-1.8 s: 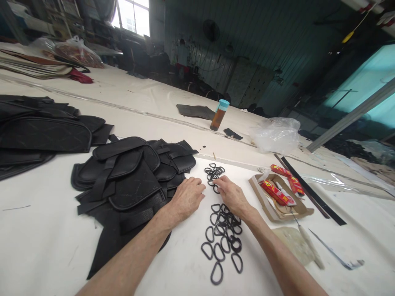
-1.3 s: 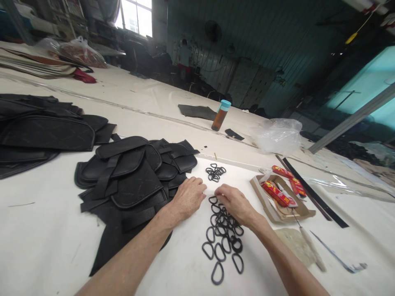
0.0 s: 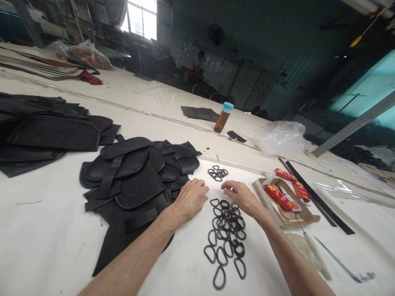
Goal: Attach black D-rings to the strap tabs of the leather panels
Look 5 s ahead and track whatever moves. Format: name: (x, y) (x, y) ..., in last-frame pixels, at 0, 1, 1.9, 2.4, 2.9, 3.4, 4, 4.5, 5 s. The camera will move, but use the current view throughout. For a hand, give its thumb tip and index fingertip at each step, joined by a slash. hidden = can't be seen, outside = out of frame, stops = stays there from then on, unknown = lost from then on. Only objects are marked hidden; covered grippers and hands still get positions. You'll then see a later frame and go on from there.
right hand: (226, 190)/(221, 191) (223, 186)/(214, 184) (217, 178)/(212, 177) (210, 178)/(207, 181) (216, 176)/(210, 177) (216, 189)/(209, 191) (230, 179)/(221, 172) (233, 181)/(225, 179) (220, 182)/(215, 181)

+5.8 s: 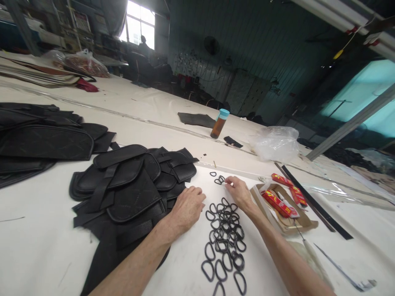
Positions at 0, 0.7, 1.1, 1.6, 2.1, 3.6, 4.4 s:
pile of black D-rings: (224, 238) (224, 238) (224, 238) (224, 238) (224, 238) (245, 253) (240, 222)
left hand: (203, 205)/(204, 207) (203, 205)/(203, 206) (203, 205)/(204, 207) (203, 205)/(203, 207) (203, 206)/(203, 207) (224, 234)/(217, 207) (243, 242)/(228, 201)
right hand: (224, 183)/(225, 184) (222, 181)/(222, 178) (230, 190)/(228, 193) (225, 184)/(219, 183) (219, 190)/(211, 190) (235, 292)/(246, 246) (229, 208)/(233, 196)

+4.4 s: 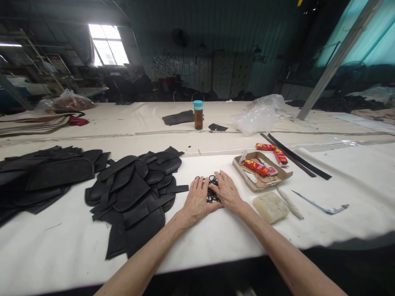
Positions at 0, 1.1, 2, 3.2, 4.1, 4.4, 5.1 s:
pile of black D-rings: (212, 190) (211, 182) (215, 178) (215, 179) (206, 180) (206, 179) (210, 177)
black leather panel with strap tab: (144, 223) (144, 223) (144, 223) (144, 223) (144, 223) (144, 223) (158, 223)
left hand: (222, 205)/(209, 179) (215, 190)/(208, 173) (223, 186)/(215, 172) (219, 185)/(218, 172) (166, 234)/(172, 227) (165, 238)/(172, 233) (137, 231)/(145, 222)
right hand: (210, 184)/(214, 174) (214, 167)/(214, 167) (210, 164)/(210, 163) (213, 164)/(212, 162) (201, 191)/(205, 175) (202, 187)/(204, 174) (208, 209)/(210, 194)

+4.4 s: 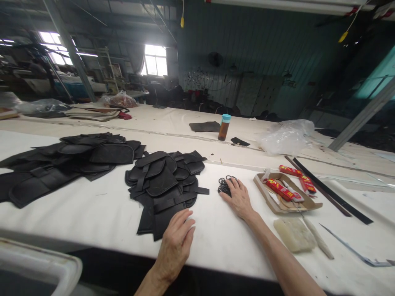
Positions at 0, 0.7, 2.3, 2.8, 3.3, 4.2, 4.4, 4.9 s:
pile of black D-rings: (226, 186) (231, 186) (231, 186) (231, 186) (227, 184) (235, 190) (236, 192) (234, 198)
black leather panel with strap tab: (169, 211) (175, 216) (201, 226) (221, 244) (207, 249) stops
left hand: (190, 227)/(196, 224) (169, 213)/(175, 207) (217, 206)/(204, 211) (222, 212)/(219, 223) (206, 220)/(201, 235) (207, 220)/(202, 234) (208, 220)/(203, 233) (209, 220)/(206, 232)
right hand: (223, 193)/(226, 181) (229, 213)/(231, 201) (341, 236)/(320, 226) (297, 223)/(289, 222) (217, 185)/(221, 174) (224, 207)/(220, 203) (225, 211)/(222, 205) (239, 212)/(243, 201)

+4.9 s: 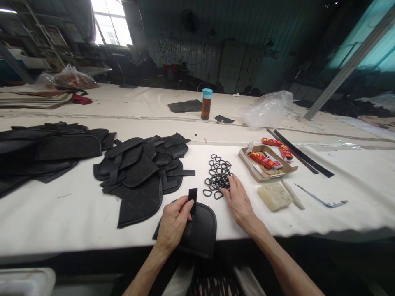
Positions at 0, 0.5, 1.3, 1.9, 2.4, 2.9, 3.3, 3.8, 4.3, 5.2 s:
black leather panel with strap tab: (196, 229) (195, 230) (197, 237) (197, 237) (194, 235) (200, 237) (205, 221) (214, 225) (220, 237) (208, 245)
black D-ring: (207, 192) (207, 193) (203, 190) (193, 196) (187, 204) (193, 212) (213, 205) (228, 213) (237, 223) (203, 277)
left hand: (193, 202)/(192, 214) (193, 201)/(194, 207) (197, 205)/(195, 214) (195, 204)/(197, 211) (191, 203)/(192, 194) (194, 209)/(196, 205) outside (196, 251)/(195, 252) unknown
right hand: (224, 188)/(228, 177) (212, 195)/(209, 196) (211, 189)/(206, 191) (204, 200)/(197, 197) (200, 202)/(194, 202) (197, 208)/(197, 210) (217, 200)/(221, 205) (230, 207)/(234, 212) (237, 214)/(242, 221) (219, 282)/(206, 284)

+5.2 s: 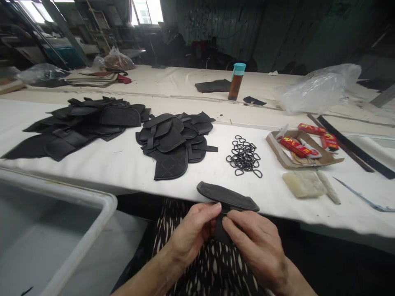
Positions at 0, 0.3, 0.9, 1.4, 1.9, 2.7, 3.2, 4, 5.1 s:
black leather panel with strap tab: (226, 200) (225, 199) (219, 214) (218, 182) (220, 188) (220, 190) (221, 189) (211, 186) (218, 181)
left hand: (221, 207)/(224, 211) (226, 209)/(226, 199) (226, 221)/(234, 227) (226, 187)/(223, 191) (220, 191)/(225, 196) (227, 196)/(228, 212) (226, 194)/(230, 209) (219, 193)/(220, 195) (220, 186)/(224, 195)
right hand: (234, 226)/(222, 225) (234, 231)/(221, 232) (236, 232)/(233, 242) (230, 195)/(228, 204) (226, 200)/(229, 213) (226, 198)/(231, 212) (232, 202)/(232, 215) (231, 185)/(224, 191) (230, 176)/(230, 181)

